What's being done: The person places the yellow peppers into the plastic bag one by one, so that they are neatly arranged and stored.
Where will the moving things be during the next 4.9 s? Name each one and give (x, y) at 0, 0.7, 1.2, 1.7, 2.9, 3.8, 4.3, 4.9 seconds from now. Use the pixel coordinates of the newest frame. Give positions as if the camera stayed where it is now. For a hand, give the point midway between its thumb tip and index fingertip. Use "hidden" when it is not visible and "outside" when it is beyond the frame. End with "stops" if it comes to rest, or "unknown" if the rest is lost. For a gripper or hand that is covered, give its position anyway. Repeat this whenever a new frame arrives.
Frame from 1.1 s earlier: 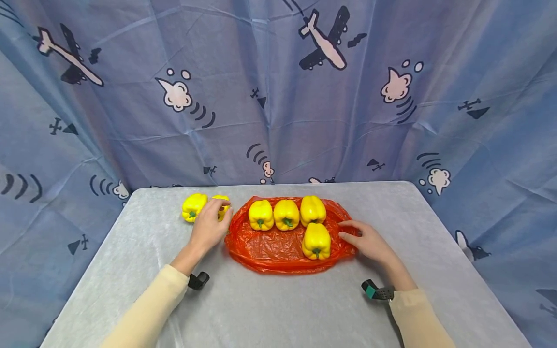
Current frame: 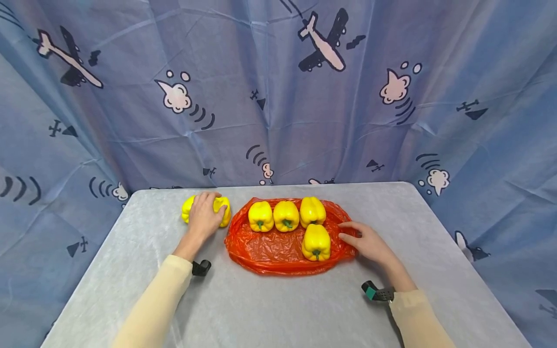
yellow bell pepper: (219, 211) (223, 210) (223, 209) (223, 205) (262, 223) (282, 240) (290, 243) (290, 242)
left hand: (233, 201) (238, 205) (237, 202) (238, 198) (278, 216) (297, 231) (302, 231) (297, 228)

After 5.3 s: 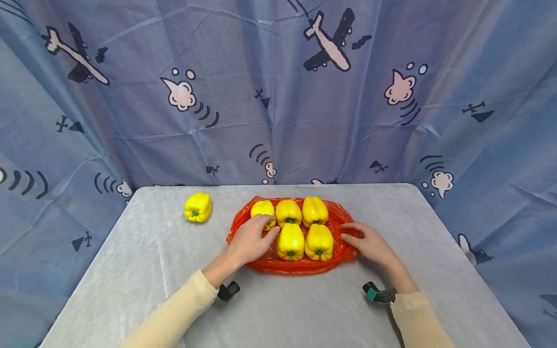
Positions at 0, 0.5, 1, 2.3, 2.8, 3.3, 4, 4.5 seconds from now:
yellow bell pepper: (198, 207) (198, 207) (198, 207) (200, 207) (200, 209) (201, 207) (216, 209) (225, 208)
left hand: (286, 223) (262, 213) (236, 197) (210, 197) (211, 200) (212, 198) (229, 199) (236, 199)

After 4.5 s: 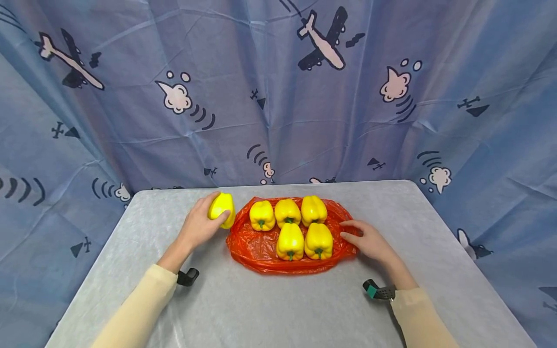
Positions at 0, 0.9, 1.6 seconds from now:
yellow bell pepper: (222, 210) (242, 222) (258, 237)
left hand: (234, 200) (256, 213) (273, 228)

